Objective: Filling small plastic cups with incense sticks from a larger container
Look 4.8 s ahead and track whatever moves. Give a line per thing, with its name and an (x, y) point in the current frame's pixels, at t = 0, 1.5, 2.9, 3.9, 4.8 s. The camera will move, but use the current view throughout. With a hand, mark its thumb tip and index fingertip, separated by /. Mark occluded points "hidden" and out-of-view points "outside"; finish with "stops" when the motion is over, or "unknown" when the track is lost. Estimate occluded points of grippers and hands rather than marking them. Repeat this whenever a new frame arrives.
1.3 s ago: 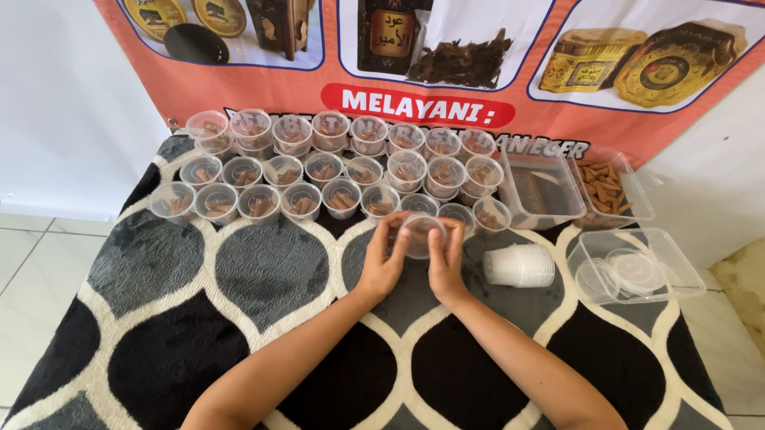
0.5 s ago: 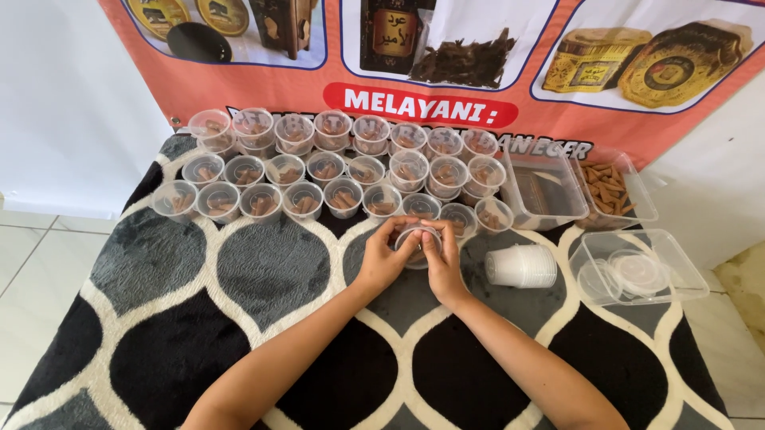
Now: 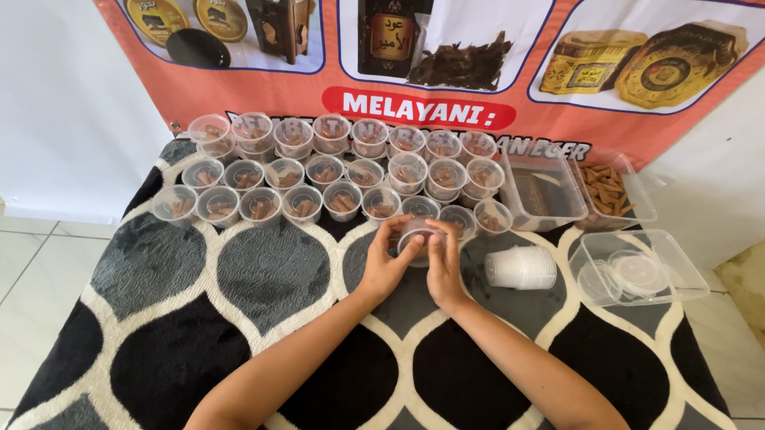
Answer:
right hand: (436, 235)/(427, 221) (420, 239)/(416, 228) (422, 240)/(423, 218) (434, 235)/(433, 213) (417, 242)/(421, 223)

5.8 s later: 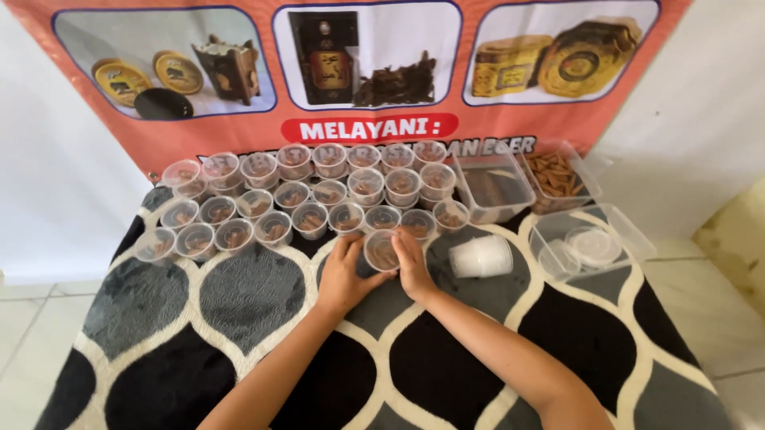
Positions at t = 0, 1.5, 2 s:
lidded small plastic cup of incense: (382, 251) (324, 182) (327, 181)
left hand: (390, 274)/(368, 242) (336, 199)/(310, 178) (331, 204)/(307, 165)
right hand: (391, 232)/(384, 238) (365, 249)/(357, 264) (364, 249)/(356, 265)

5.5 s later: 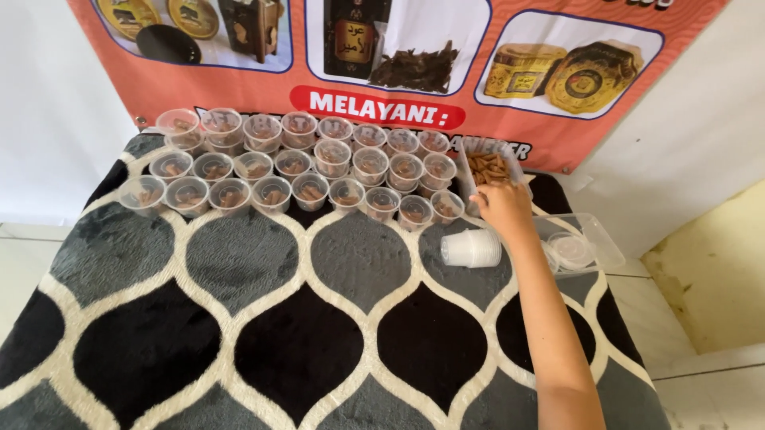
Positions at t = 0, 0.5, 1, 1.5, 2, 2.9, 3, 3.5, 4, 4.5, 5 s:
clear rectangular tub of incense cones: (490, 173) (514, 173) (536, 171) (542, 179) stops
stack of empty plastic cups: (471, 248) (471, 248) (471, 248) (471, 246) (466, 247) (436, 276) (437, 274) (453, 266) (476, 245) (466, 238) (468, 236)
right hand: (474, 197)/(478, 192) (498, 196)/(503, 191) (521, 191)/(524, 191) (468, 235)/(498, 213) (469, 252)/(489, 242) (439, 270)/(449, 262) (439, 269)/(447, 263) (449, 267)/(464, 258) (467, 259)/(470, 241) (460, 256)/(471, 232) (554, 199)/(549, 192)

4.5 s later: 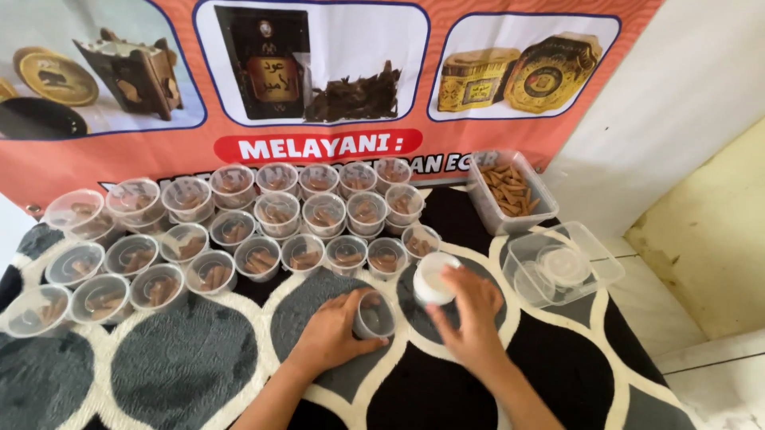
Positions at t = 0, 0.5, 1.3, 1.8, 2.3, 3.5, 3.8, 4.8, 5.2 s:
left hand: (386, 344)/(376, 295) (384, 342)/(376, 293) (380, 339)/(371, 279) (378, 336)/(371, 279) (376, 334)/(377, 281) stops
right hand: (433, 306)/(439, 274) (524, 207)/(517, 199) (495, 203)/(491, 191) (385, 316)/(376, 325) (368, 322)/(363, 327) (520, 202)/(511, 201) (515, 204)/(499, 209) (514, 205)/(502, 201) (514, 204)/(518, 225)

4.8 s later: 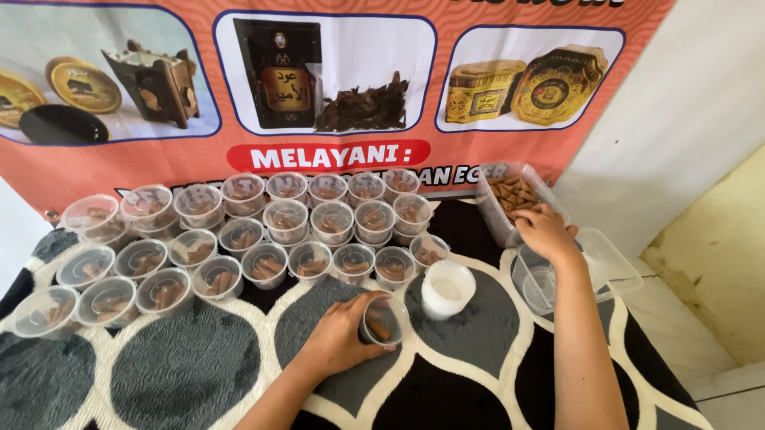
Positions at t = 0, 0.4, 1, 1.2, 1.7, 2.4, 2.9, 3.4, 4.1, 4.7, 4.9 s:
right hand: (523, 219)/(511, 216) (523, 218)/(528, 239) (525, 223)/(512, 220) (531, 224)/(519, 219) (423, 308)/(403, 321) (390, 326)/(379, 335) (411, 324)/(376, 327) (511, 204)/(507, 203) (512, 213)/(516, 220) (514, 226)/(513, 227) (515, 225)/(514, 227)

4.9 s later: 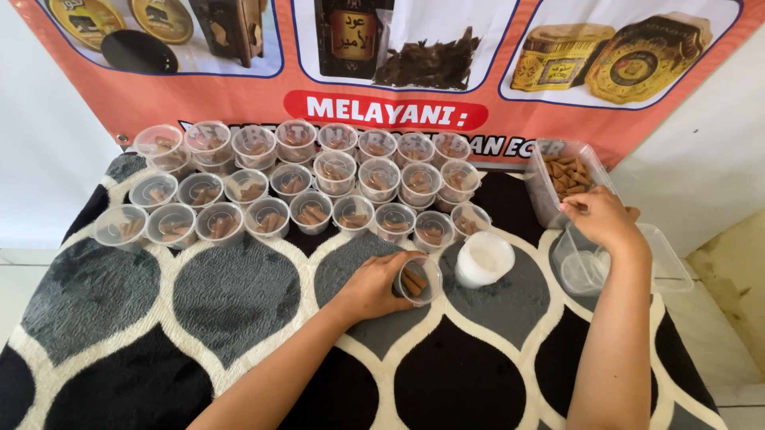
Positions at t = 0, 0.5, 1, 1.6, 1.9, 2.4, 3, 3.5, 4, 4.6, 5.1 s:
brown incense cone: (580, 208) (509, 240) (414, 282) hidden hidden hidden hidden hidden hidden hidden hidden
right hand: (566, 204)/(563, 206) (513, 212)/(503, 203) (428, 287)/(416, 293) (416, 298)/(423, 312) (442, 295)/(414, 304) (504, 248)/(462, 235) (577, 189)/(565, 196) (567, 193)/(565, 192) (568, 187)/(567, 194) (568, 191)/(576, 209) (570, 197)/(583, 225)

